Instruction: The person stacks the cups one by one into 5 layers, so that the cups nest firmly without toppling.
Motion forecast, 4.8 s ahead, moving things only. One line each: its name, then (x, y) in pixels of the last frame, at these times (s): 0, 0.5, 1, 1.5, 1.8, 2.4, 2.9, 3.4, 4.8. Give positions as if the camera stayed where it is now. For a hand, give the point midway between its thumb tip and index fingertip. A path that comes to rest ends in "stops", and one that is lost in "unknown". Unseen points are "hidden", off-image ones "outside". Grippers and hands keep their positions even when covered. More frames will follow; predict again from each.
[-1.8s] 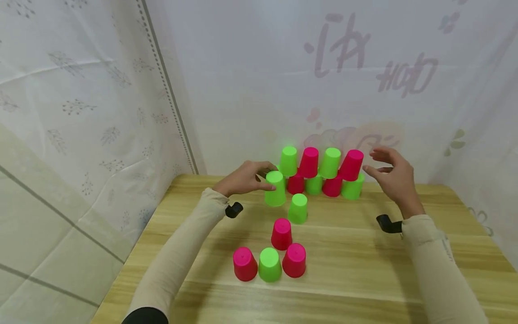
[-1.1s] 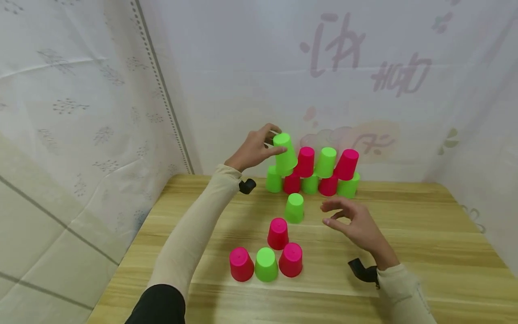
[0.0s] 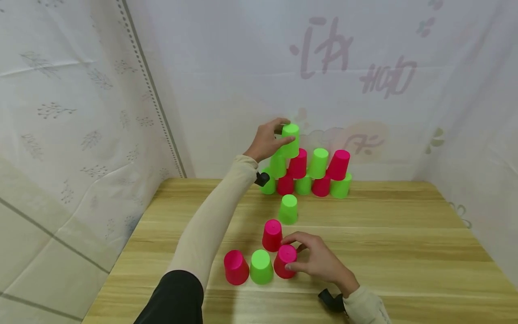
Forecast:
pink plastic cup: (286, 261) (286, 262) (289, 257) (294, 239) (299, 228) (306, 197) (309, 157) (311, 144) (315, 143)
left hand: (287, 130) (284, 134) (259, 158) (242, 191) (237, 210) (227, 253) (232, 263) (229, 265) (227, 257)
right hand: (277, 256) (276, 257) (281, 252) (289, 233) (293, 221) (301, 189) (304, 146) (308, 132) (323, 136)

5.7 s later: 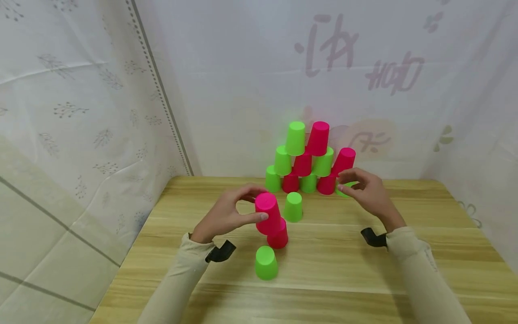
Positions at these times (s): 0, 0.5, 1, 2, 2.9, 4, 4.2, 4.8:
pink plastic cup: (268, 213) (293, 183) (324, 152) (342, 138) (343, 140) (339, 141) stops
left hand: (262, 205) (290, 176) (325, 144) (343, 128) (343, 128) (335, 128) (327, 130) (274, 163)
right hand: (333, 183) (298, 217) (288, 224) (294, 221) (296, 223) (292, 224) (291, 223) (292, 212)

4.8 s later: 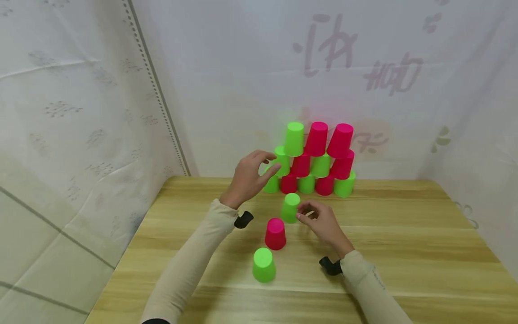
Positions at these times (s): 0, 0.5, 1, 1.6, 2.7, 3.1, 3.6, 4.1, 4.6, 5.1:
green plastic cup: (291, 208) (291, 208) (289, 207) (288, 208) (293, 196) (296, 178) (297, 146) (299, 116) (302, 112) (303, 112)
left hand: (273, 164) (260, 229) (262, 259) (261, 262) (261, 263) (262, 264) (257, 264) stops
right hand: (291, 213) (287, 201) (283, 200) (281, 200) (288, 189) (291, 168) (295, 133) (297, 103) (302, 97) (302, 97)

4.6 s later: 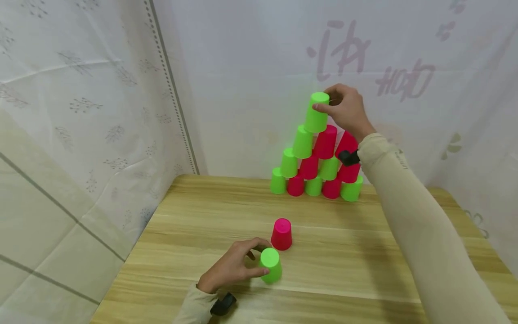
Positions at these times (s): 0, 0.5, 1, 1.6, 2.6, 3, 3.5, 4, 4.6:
green plastic cup: (317, 112) (318, 113) (319, 113) (326, 119) stops
green plastic cup: (270, 265) (270, 265) (271, 266) (269, 257) (315, 160) (338, 135) (351, 112) (345, 113) (347, 115)
left hand: (265, 263) (265, 263) (267, 263) (264, 255) (313, 151) (337, 126) (351, 101) (345, 102) (346, 105)
right hand: (313, 100) (314, 100) (316, 99) (335, 105) (280, 230) (274, 230) (275, 229) (279, 228) (283, 228)

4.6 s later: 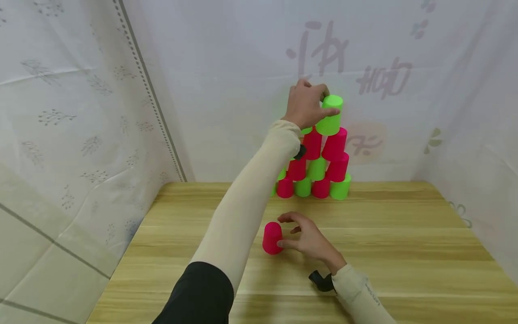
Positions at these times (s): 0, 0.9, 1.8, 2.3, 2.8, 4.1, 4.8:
pink plastic cup: (272, 238) (273, 238) (272, 238) (272, 237) (281, 230) (307, 163) (321, 97)
left hand: (328, 105) (326, 102) (268, 145) (241, 197) (236, 223) (233, 239) (235, 244)
right hand: (272, 232) (271, 233) (266, 232) (265, 232) (273, 222) (305, 152) (323, 81)

